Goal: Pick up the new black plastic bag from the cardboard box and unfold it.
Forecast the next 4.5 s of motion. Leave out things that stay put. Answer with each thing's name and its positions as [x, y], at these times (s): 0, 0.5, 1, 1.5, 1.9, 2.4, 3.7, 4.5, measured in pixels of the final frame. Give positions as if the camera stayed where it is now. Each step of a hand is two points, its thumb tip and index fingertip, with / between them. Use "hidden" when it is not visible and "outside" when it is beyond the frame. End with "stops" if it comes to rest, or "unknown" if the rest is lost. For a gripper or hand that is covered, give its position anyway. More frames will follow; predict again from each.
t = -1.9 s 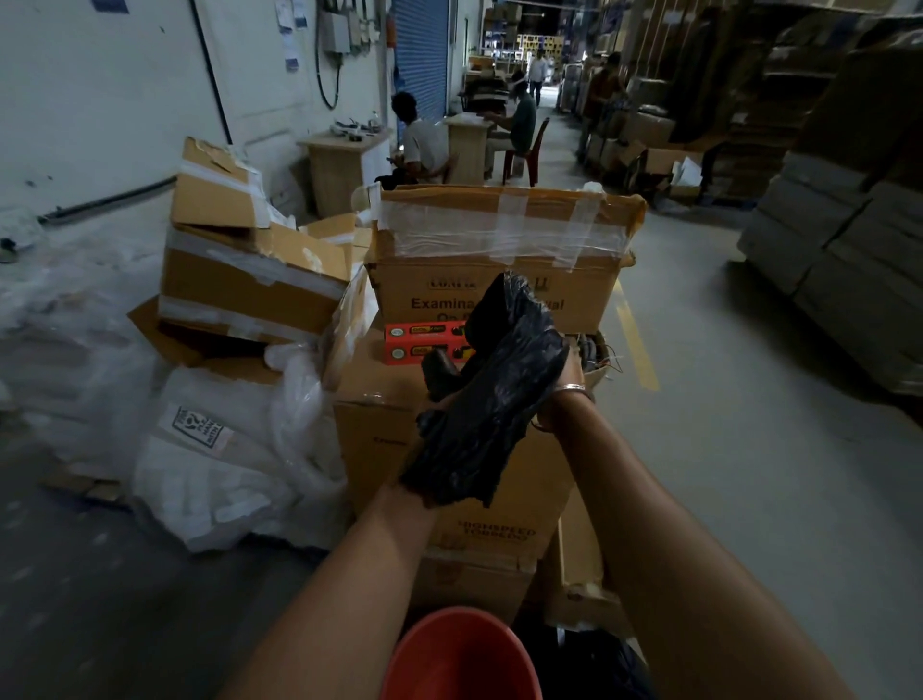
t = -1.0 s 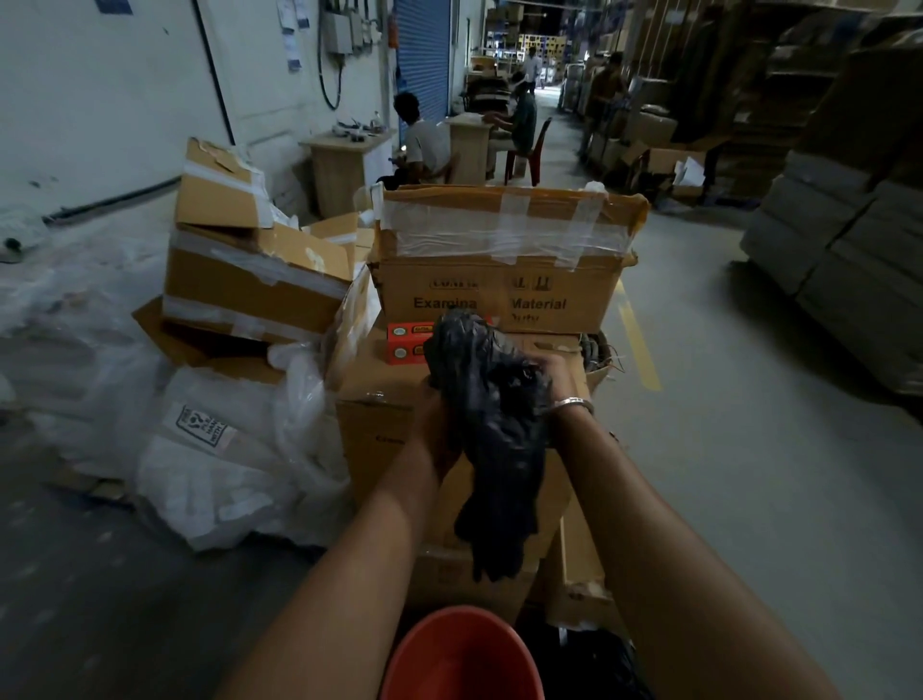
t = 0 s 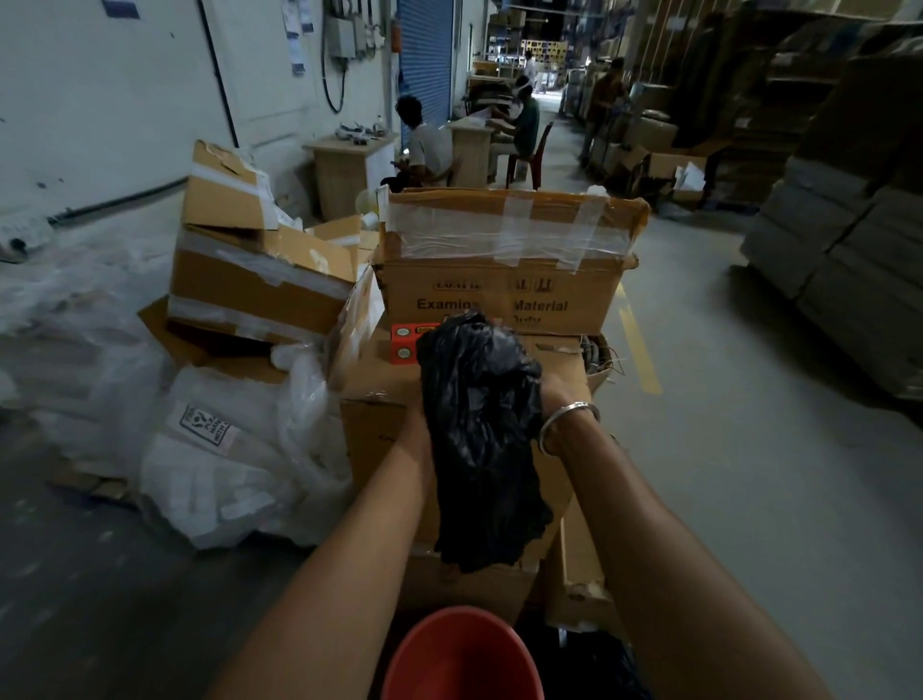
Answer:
black plastic bag: [485, 433] [486, 408] [502, 417] [545, 426] [547, 416] [543, 407] [503, 495] [511, 557]
roll of black plastic bags: [430, 367] [417, 372] [423, 369] [483, 365] [458, 376] [463, 368] stops
left hand: [438, 384]/[466, 388] [432, 387]/[456, 385] [455, 379]/[459, 391] [490, 391]/[468, 353] [477, 381]/[482, 347] [486, 390]/[492, 341] [484, 491]/[492, 486] [506, 476]/[509, 494]
right hand: [525, 383]/[503, 388] [518, 371]/[510, 359] [552, 384]/[541, 375] [588, 404]/[578, 394] [589, 398]/[580, 393] [586, 391]/[574, 385] [543, 452]/[540, 459] [512, 501]/[514, 476]

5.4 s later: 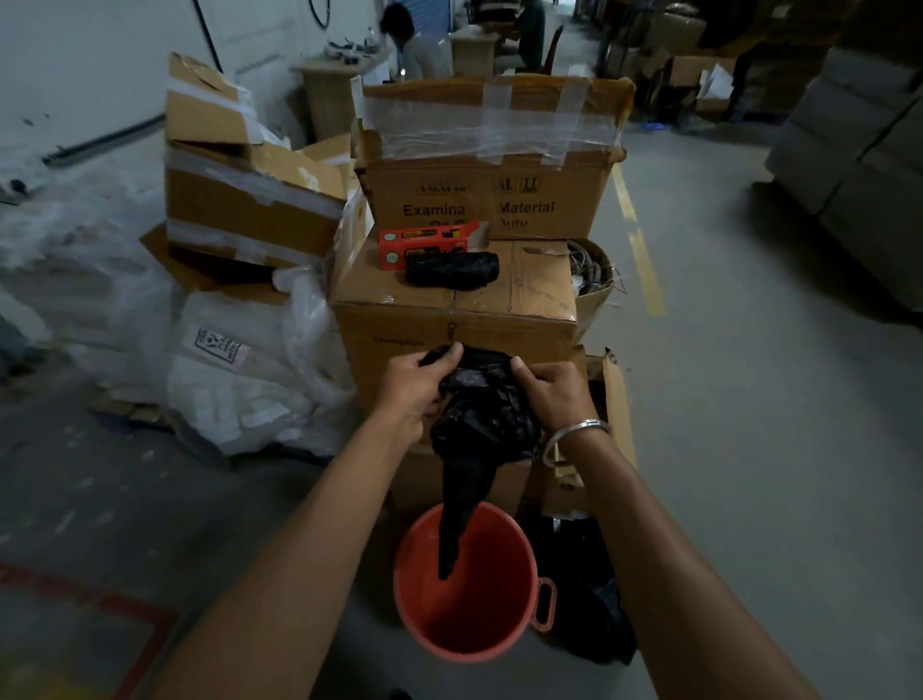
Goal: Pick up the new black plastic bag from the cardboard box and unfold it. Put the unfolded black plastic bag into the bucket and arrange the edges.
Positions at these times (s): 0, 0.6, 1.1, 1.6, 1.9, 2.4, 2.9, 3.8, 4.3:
black plastic bag: [480, 421] [488, 411] [482, 419] [479, 446] [468, 458] [459, 489] [452, 534] [451, 563] [458, 560]
left hand: [465, 344]/[461, 364] [404, 363]/[404, 360] [373, 400]/[370, 393] [362, 382]/[368, 398] [329, 381]/[334, 406] [365, 426]/[380, 461] [399, 486]/[403, 493] [408, 517]/[406, 520] [414, 504]/[407, 515]
right hand: [510, 357]/[521, 403] [524, 354]/[519, 385] [557, 388]/[550, 392] [573, 412]/[566, 422] [551, 430]/[567, 436] [540, 463]/[543, 467] [513, 499]/[525, 512] [522, 547]/[522, 539] [515, 525]/[516, 527]

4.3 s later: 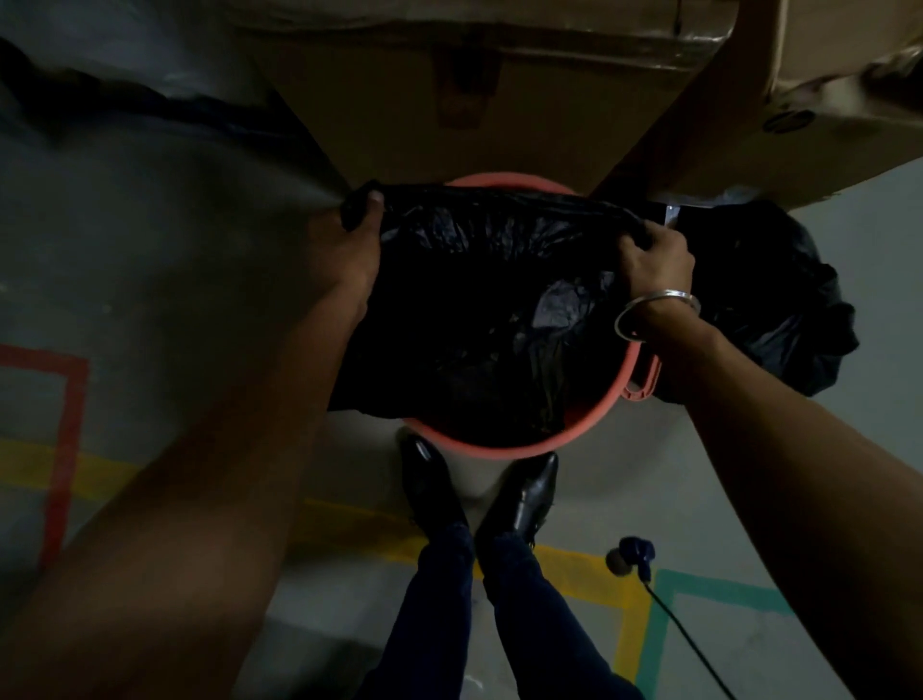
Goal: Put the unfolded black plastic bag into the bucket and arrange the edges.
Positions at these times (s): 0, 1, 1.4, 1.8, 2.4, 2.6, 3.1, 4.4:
black plastic bag: [487, 306] [502, 273] [501, 275] [499, 281] [497, 287] [497, 283] [501, 285] [503, 305]
left hand: [372, 190]/[363, 218] [409, 169]/[375, 184] [417, 179]/[385, 186] [398, 196]/[387, 212] [372, 252]/[372, 259] [356, 246]/[353, 262] [344, 277]/[354, 291] [379, 376]/[382, 376]
right hand: [623, 229]/[618, 231] [607, 188]/[616, 202] [597, 188]/[609, 199] [609, 199]/[633, 206] [642, 239]/[647, 245] [633, 238]/[640, 239] [643, 278]/[632, 286] [634, 353]/[642, 365]

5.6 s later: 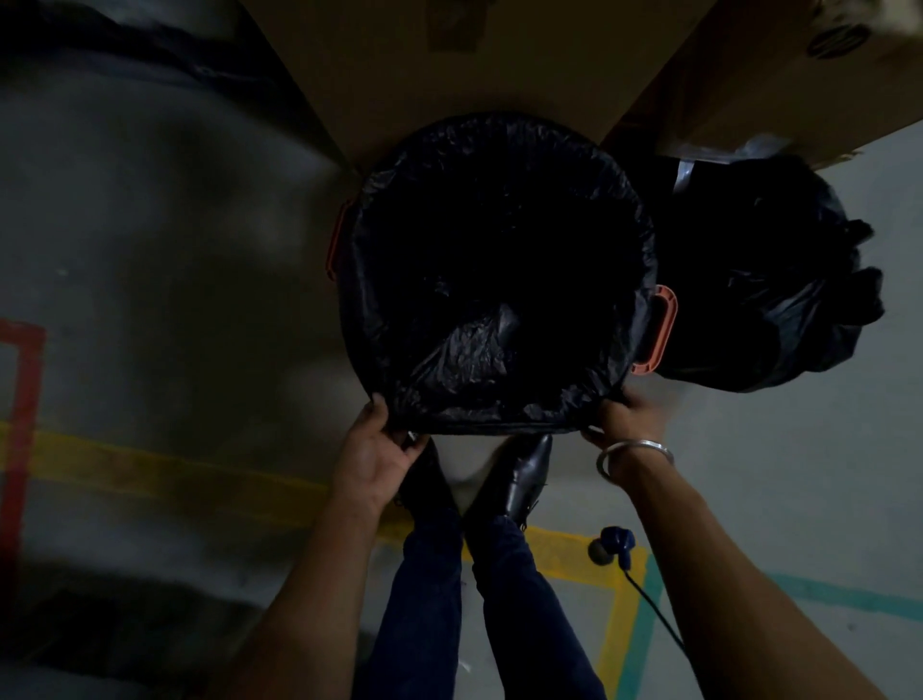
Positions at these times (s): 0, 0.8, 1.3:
left hand: [387, 395]/[400, 388] [316, 334]/[363, 325] [344, 317]/[349, 315]
right hand: [594, 409]/[588, 385] [625, 392]/[622, 377] [644, 311]/[645, 310]

